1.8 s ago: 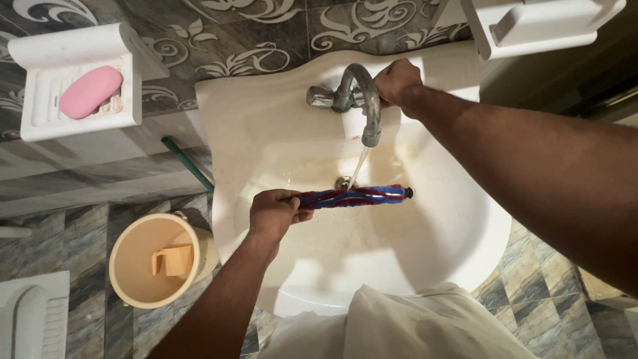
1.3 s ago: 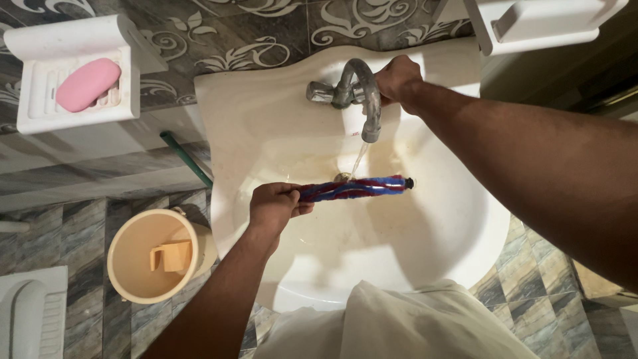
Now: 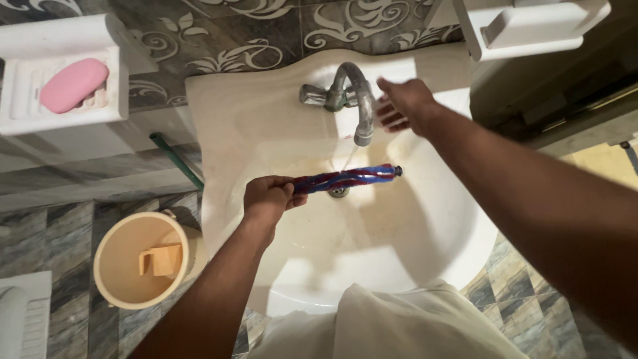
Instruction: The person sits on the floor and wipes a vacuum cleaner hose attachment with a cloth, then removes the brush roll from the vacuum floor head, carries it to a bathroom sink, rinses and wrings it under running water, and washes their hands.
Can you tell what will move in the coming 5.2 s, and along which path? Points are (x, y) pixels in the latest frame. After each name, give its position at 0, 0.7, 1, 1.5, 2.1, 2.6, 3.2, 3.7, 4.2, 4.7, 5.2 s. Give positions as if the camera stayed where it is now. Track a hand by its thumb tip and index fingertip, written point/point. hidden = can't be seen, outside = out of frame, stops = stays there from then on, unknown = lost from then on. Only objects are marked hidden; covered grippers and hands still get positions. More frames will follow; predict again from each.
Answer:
red and blue brush roll: (339, 179) (373, 150) (363, 146) (303, 162) (346, 160) (338, 169) (329, 202) (330, 204) (329, 200) stops
left hand: (287, 186)/(298, 184) (332, 153)/(335, 155) (318, 147)/(322, 151) (258, 169)/(263, 171) (315, 166)/(311, 162) (330, 181)/(326, 176) (319, 214)/(319, 207) stops
right hand: (376, 81)/(377, 106) (417, 136)/(414, 141) (411, 132)/(400, 140) (352, 140)/(348, 148) (378, 149)/(375, 151) (367, 100)/(368, 83) (358, 80)/(362, 81) (353, 77)/(361, 85) (349, 83)/(359, 87) (344, 84)/(355, 86) (345, 83)/(363, 86)

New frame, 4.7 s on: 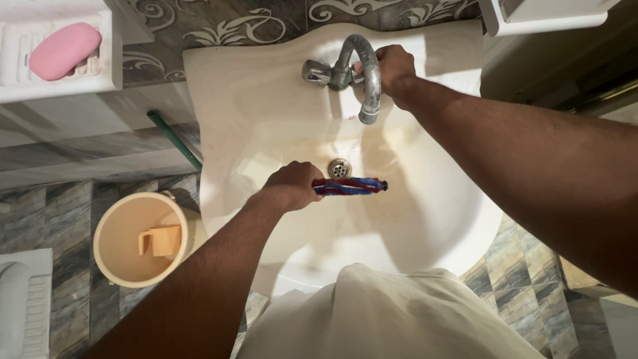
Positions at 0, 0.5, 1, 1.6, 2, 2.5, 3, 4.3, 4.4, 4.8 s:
red and blue brush roll: (329, 186) (331, 182) (338, 155) (334, 143) (324, 149) (333, 141) (322, 139) (345, 141) (350, 145) (350, 147)
left hand: (319, 199)/(319, 194) (321, 195)/(321, 190) (340, 163)/(326, 166) (339, 142)/(330, 155) (342, 155)/(340, 147) (347, 140)/(345, 140) (341, 126)/(335, 132) (350, 140)/(338, 159) (353, 135)/(344, 164) (356, 144)/(352, 160)
right hand: (349, 64)/(360, 67) (350, 63)/(368, 68) (373, 146)/(369, 151) (342, 145)/(341, 143) (347, 135)/(357, 157) (356, 145)/(355, 139) (354, 133)/(349, 131) (367, 106)/(362, 113) (371, 93)/(373, 112) (373, 93)/(385, 112)

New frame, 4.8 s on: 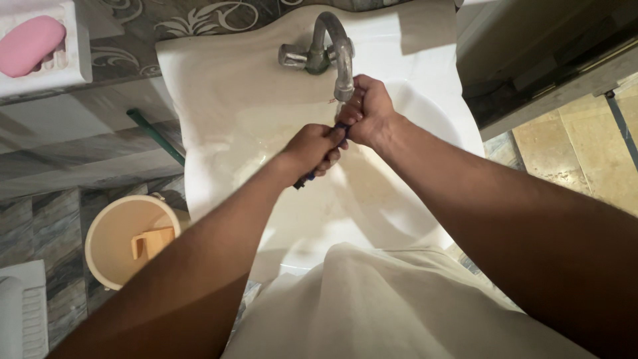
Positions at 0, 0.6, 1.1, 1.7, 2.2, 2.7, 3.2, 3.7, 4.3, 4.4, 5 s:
red and blue brush roll: (336, 134) (338, 134) (356, 124) (349, 122) (348, 125) (335, 129) (346, 112) (358, 123) (350, 120) (357, 112) (343, 128)
left hand: (341, 130)/(338, 146) (335, 124)/(336, 146) (334, 145)/(333, 164) (321, 142)/(324, 161) (332, 127)/(327, 152) (302, 147)/(305, 162) (314, 136)/(317, 154) (322, 146)/(324, 158) (313, 144)/(316, 157) (321, 140)/(323, 155) (305, 155)/(308, 165)
right hand: (354, 78)/(368, 96) (355, 66)/(375, 93) (371, 73)/(386, 90) (378, 61)/(392, 80) (334, 101)/(348, 118) (372, 66)/(388, 87) (356, 65)/(369, 83) (359, 90)/(372, 106) (373, 66)/(386, 87) (354, 79)/(364, 96) (378, 70)/(393, 91)

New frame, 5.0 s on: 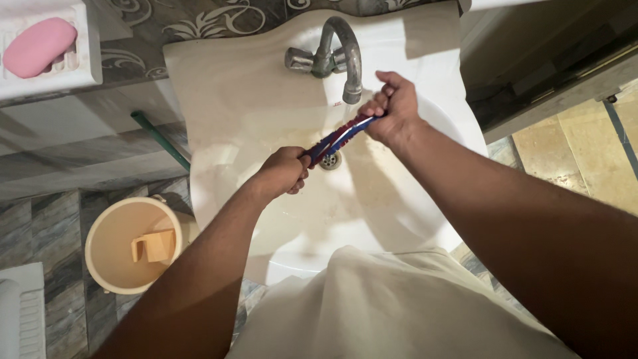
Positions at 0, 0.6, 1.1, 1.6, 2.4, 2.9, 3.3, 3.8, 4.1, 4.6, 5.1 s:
red and blue brush roll: (346, 132) (365, 108) (350, 129) (369, 108) (364, 117) (349, 131) (351, 128) (360, 120) (351, 130) (333, 131) (305, 139)
left hand: (307, 158)/(311, 168) (329, 140)/(328, 153) (310, 159)/(312, 169) (332, 142)/(329, 150) (325, 143)/(320, 143) (308, 156)/(301, 153) (309, 154)/(303, 152) (322, 153)/(316, 151) (311, 155)/(304, 152) (288, 151)/(280, 150) (260, 159)/(254, 157)
right hand: (381, 74)/(396, 95) (343, 102)/(344, 106) (385, 70)/(400, 90) (343, 105)/(346, 112) (367, 81)/(377, 101) (378, 79)/(394, 101) (386, 67)/(402, 91) (339, 104)/(354, 116) (399, 68)/(413, 92) (421, 81)/(385, 102) (366, 115)/(363, 124)

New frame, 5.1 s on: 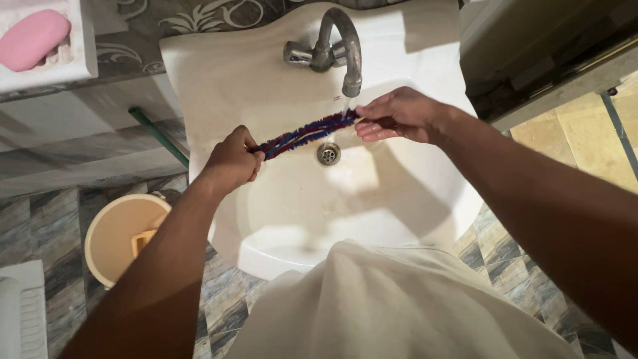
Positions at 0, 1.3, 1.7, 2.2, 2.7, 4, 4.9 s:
red and blue brush roll: (304, 135) (300, 158) (299, 157) (307, 152) (299, 155) (301, 179) (312, 181)
left hand: (259, 155)/(253, 153) (252, 174)/(247, 171) (252, 176)/(247, 174) (259, 177)/(253, 176) (250, 171)/(241, 168) (259, 190)/(250, 185) (270, 190)/(261, 186)
right hand: (365, 109)/(362, 119) (377, 133)/(381, 136) (358, 129)/(355, 141) (359, 111)/(352, 114) (383, 114)/(383, 106) (354, 67)/(335, 102) (369, 60)/(339, 86)

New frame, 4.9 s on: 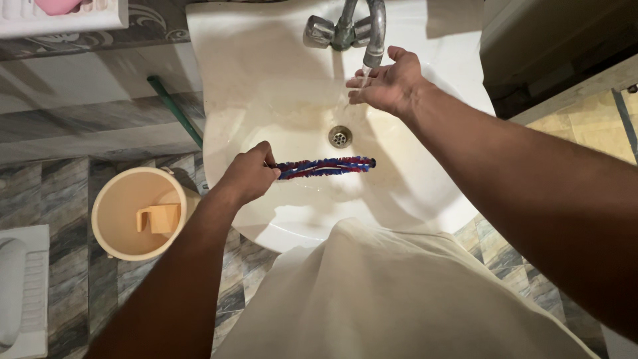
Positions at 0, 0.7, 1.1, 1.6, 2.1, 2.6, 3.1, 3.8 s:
red and blue brush roll: (320, 167) (319, 170) (320, 166) (325, 132) (322, 131) (299, 125) (305, 134) (315, 134)
left hand: (278, 172)/(269, 167) (277, 174)/(269, 169) (278, 170)/(269, 164) (280, 153)/(276, 154) (279, 156)/(274, 156) (260, 155)/(255, 154) (262, 160)/(258, 159) (266, 155)/(263, 154)
right hand: (387, 50)/(354, 75) (380, 64)/(355, 108) (373, 78)/(355, 114) (382, 117)/(372, 122) (372, 111)/(373, 121) (395, 108)/(395, 114) (357, 117)/(354, 123) (368, 121)/(377, 129)

